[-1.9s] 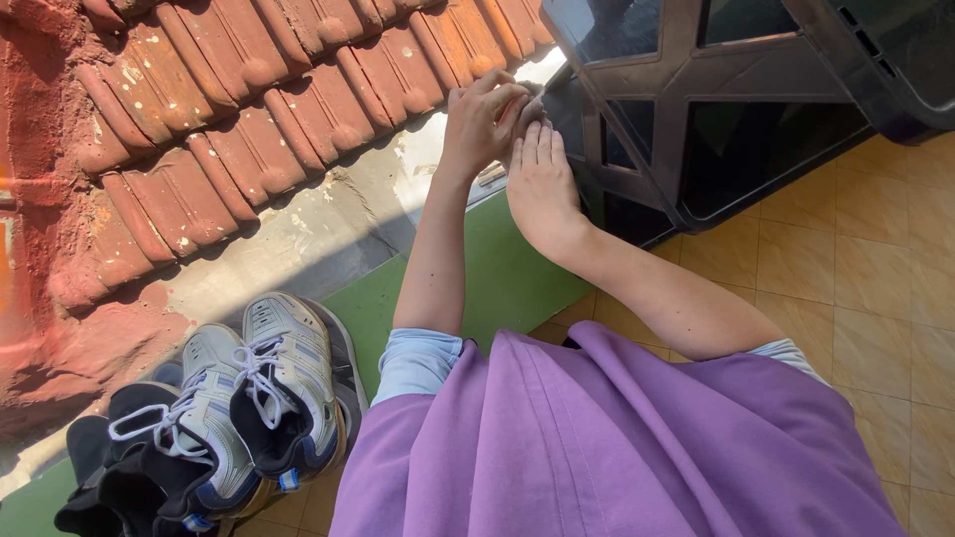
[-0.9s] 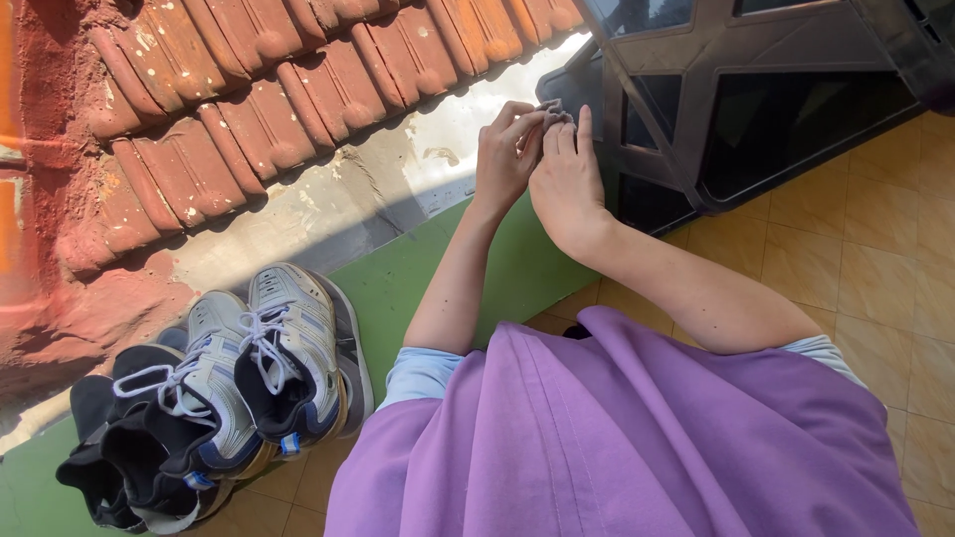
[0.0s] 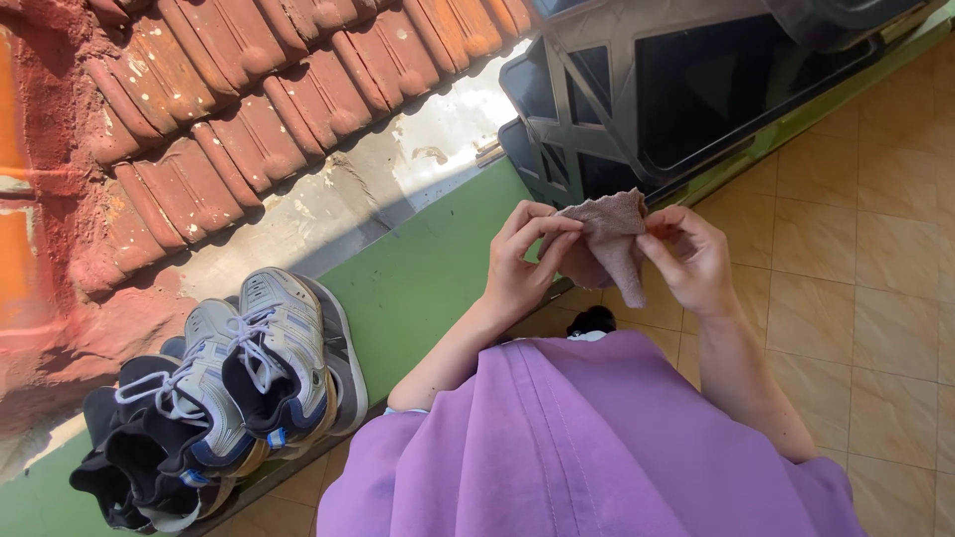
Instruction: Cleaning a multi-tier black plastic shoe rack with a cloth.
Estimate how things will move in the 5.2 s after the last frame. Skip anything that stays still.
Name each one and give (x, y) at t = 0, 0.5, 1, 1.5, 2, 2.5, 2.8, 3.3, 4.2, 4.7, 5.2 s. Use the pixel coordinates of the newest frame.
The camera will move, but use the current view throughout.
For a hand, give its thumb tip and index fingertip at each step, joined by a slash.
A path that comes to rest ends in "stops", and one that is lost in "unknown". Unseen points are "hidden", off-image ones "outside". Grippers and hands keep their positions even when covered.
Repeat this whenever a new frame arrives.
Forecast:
gray-brown cleaning cloth: (607, 239) (647, 178) (643, 162) (631, 172) (637, 162) (641, 160) (647, 162) (653, 154) (651, 155) (651, 146) (637, 150)
left hand: (572, 232)/(575, 221) (610, 195)/(613, 159) (651, 188)/(619, 154) (648, 188)/(611, 159) (641, 186)/(592, 168) (648, 183)/(608, 148) (659, 179)/(621, 143) (646, 185)/(628, 144) (645, 185)/(625, 147) (659, 180)/(632, 144) (649, 174)/(608, 149)
right hand: (637, 238)/(642, 223) (680, 145)/(681, 135) (660, 166)/(645, 142) (673, 156)/(658, 137) (682, 115)/(675, 107) (666, 161)/(649, 134) (682, 139)/(669, 132) (687, 169)/(674, 139) (673, 154)/(656, 130) (675, 152)/(660, 121) (660, 154)/(646, 120)

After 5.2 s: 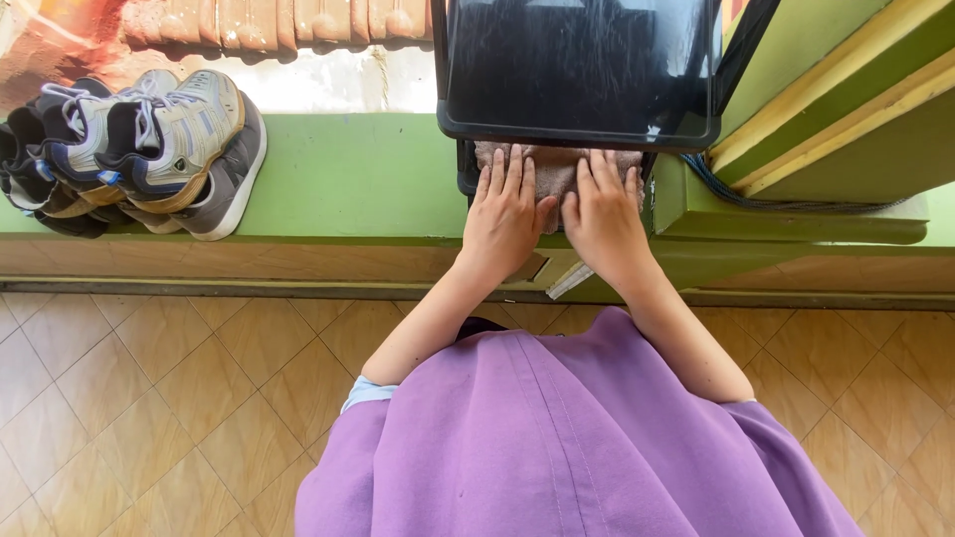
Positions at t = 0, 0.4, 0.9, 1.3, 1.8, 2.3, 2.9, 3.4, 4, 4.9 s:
gray-brown cleaning cloth: (555, 176) (553, 179) (561, 179) (562, 178) (560, 172) (547, 166) (514, 174) (514, 178) (514, 188) (512, 180)
left hand: (550, 199)/(528, 159) (540, 216)/(530, 174) (545, 220)/(540, 180) (551, 213)/(545, 170) (552, 213)/(548, 170) (548, 215)/(537, 172) (531, 229)/(509, 191) (531, 229)/(510, 190) (528, 223)/(511, 182) (527, 227)/(514, 191)
right hand: (574, 192)/(585, 160) (567, 220)/(561, 181) (570, 205)/(563, 170) (563, 188)/(554, 152) (565, 175)/(554, 141) (550, 166)/(540, 136) (518, 174)/(486, 162) (518, 164)/(494, 148) (496, 138)/(494, 129) (512, 158)/(493, 149)

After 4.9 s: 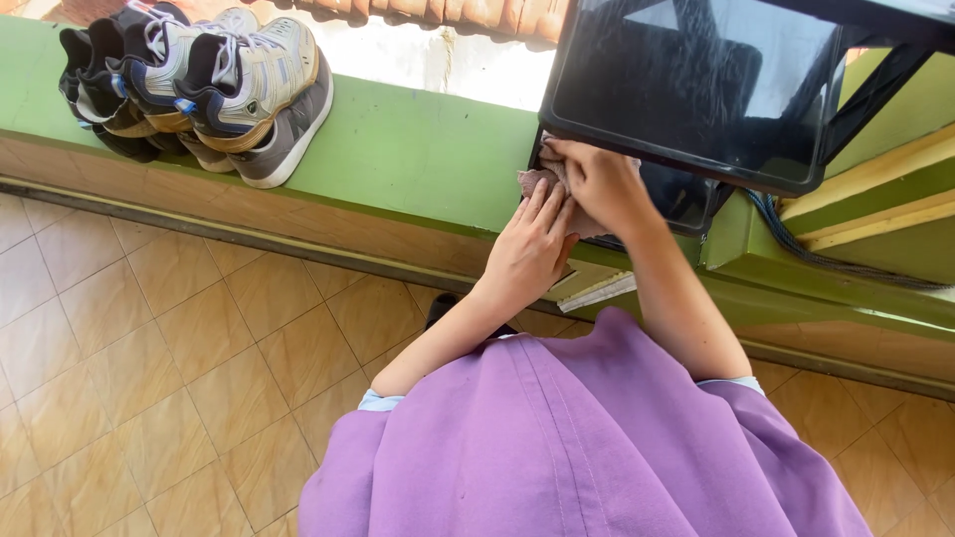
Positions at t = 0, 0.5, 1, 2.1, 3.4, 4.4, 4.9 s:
gray-brown cleaning cloth: (566, 185) (560, 195) (582, 199) (609, 187) (612, 194) (618, 188) (621, 185)
left hand: (572, 234)/(566, 196) (557, 244)/(548, 216) (557, 232)/(544, 196) (586, 223)/(586, 178) (596, 221)/(604, 180) (602, 203)/(611, 166) (602, 203)/(611, 165)
right hand: (569, 163)/(551, 151) (561, 171)/(542, 156) (597, 190)/(584, 175) (624, 197)/(644, 169) (614, 193)/(626, 176) (620, 188)/(641, 180) (625, 193)/(644, 187)

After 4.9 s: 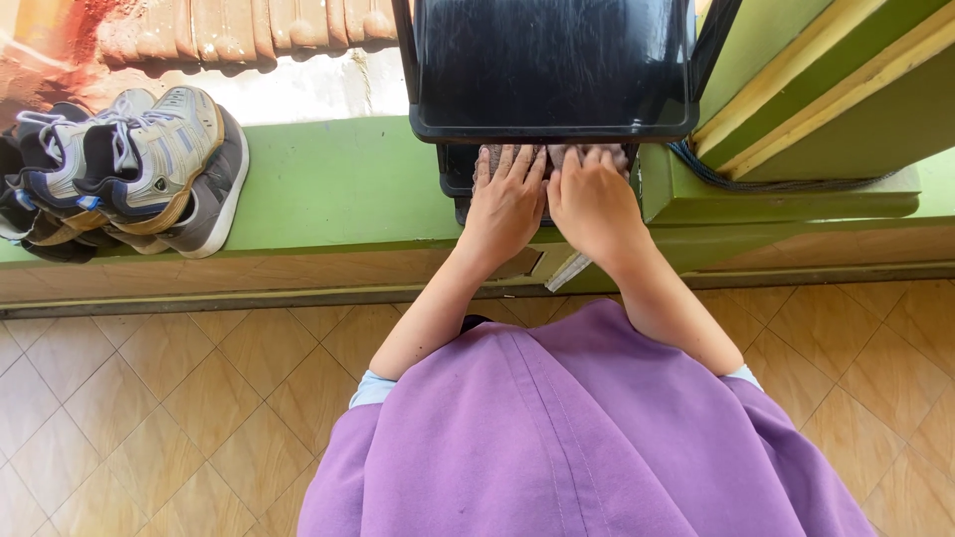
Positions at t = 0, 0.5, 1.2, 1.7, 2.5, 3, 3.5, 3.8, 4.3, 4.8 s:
left hand: (538, 187)/(536, 148) (538, 184)/(534, 145) (533, 201)/(527, 164) (512, 210)/(527, 168) (513, 211)/(526, 178) (522, 210)/(538, 182) (519, 209)/(537, 179) stops
right hand: (558, 172)/(576, 160) (554, 149)/(565, 160) (545, 206)/(556, 170) (554, 210)/(557, 175) (555, 219)/(561, 177) (564, 216)/(571, 176) (554, 198)/(584, 179) (557, 160)/(581, 144) (556, 172)/(577, 155) (573, 208)/(583, 185)

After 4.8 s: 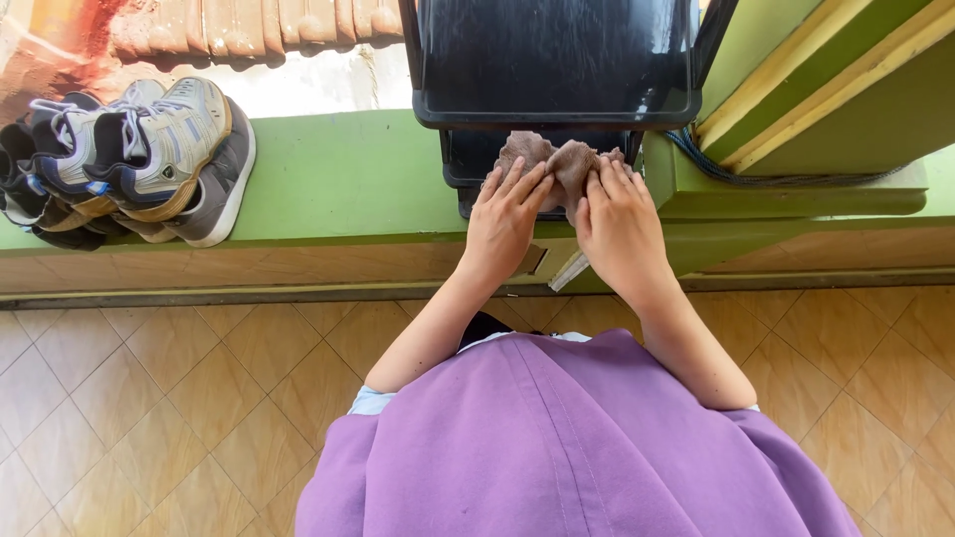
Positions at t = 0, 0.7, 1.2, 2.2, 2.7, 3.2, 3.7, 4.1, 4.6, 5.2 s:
gray-brown cleaning cloth: (561, 167) (524, 165) (498, 168) (449, 174) (452, 182) (462, 188) (478, 176) (516, 181) (542, 174) (541, 175)
left hand: (527, 204)/(546, 172) (497, 198)/(512, 174) (482, 203)/(491, 180) (442, 195)/(436, 177) (443, 195)/(438, 177) (448, 197)/(445, 181) (473, 197)/(480, 179) (494, 198)/(498, 178) (540, 211)/(530, 162) (549, 227)/(523, 159)
right hand: (585, 199)/(596, 176) (561, 196)/(558, 174) (520, 198)/(520, 177) (467, 197)/(455, 172) (469, 205)/(458, 186) (485, 207)/(472, 188) (508, 206)/(503, 183) (552, 201)/(556, 181) (566, 194)/(570, 159) (559, 184)/(571, 155)

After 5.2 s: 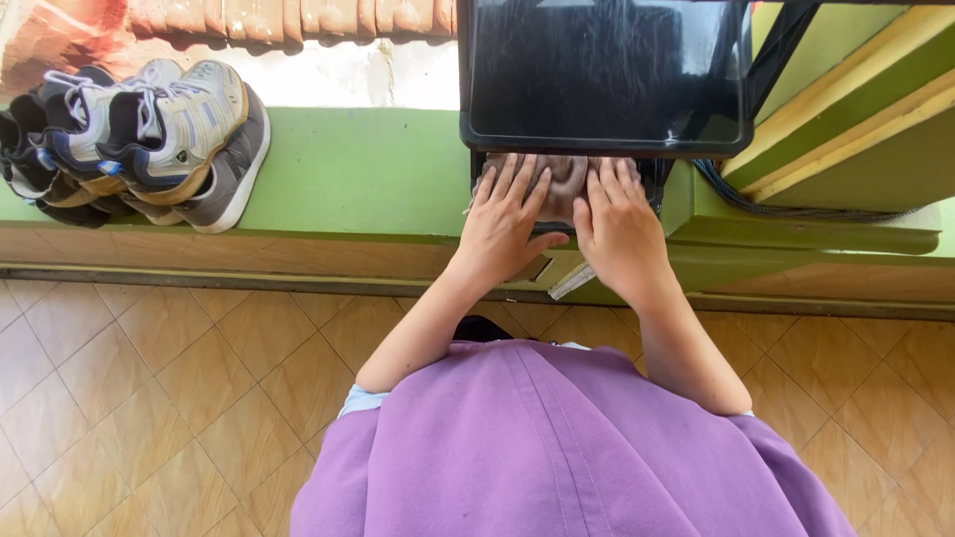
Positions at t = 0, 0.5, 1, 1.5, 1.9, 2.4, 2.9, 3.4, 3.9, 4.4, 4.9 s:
gray-brown cleaning cloth: (561, 185) (573, 177) (579, 181) (598, 196) (622, 193) (620, 192) (617, 192) (612, 190) (605, 202) (623, 193) (617, 189)
left hand: (565, 238)/(544, 168) (582, 236)/(579, 172) (580, 223)/(580, 173) (595, 223)/(601, 184) (628, 221)/(635, 181) (628, 225)/(640, 180) (632, 225)/(636, 183) (599, 222)/(637, 183) (592, 235)/(624, 195) (639, 221)/(621, 186) (639, 209)/(626, 186)
right hand: (579, 196)/(593, 167) (589, 203)/(604, 171) (593, 210)/(606, 184) (623, 224)/(647, 188) (653, 208)/(663, 175) (648, 207)/(664, 166) (656, 189)/(666, 152) (650, 172)/(652, 152) (642, 185)/(659, 147) (654, 175)/(634, 147) (652, 163)/(637, 136)

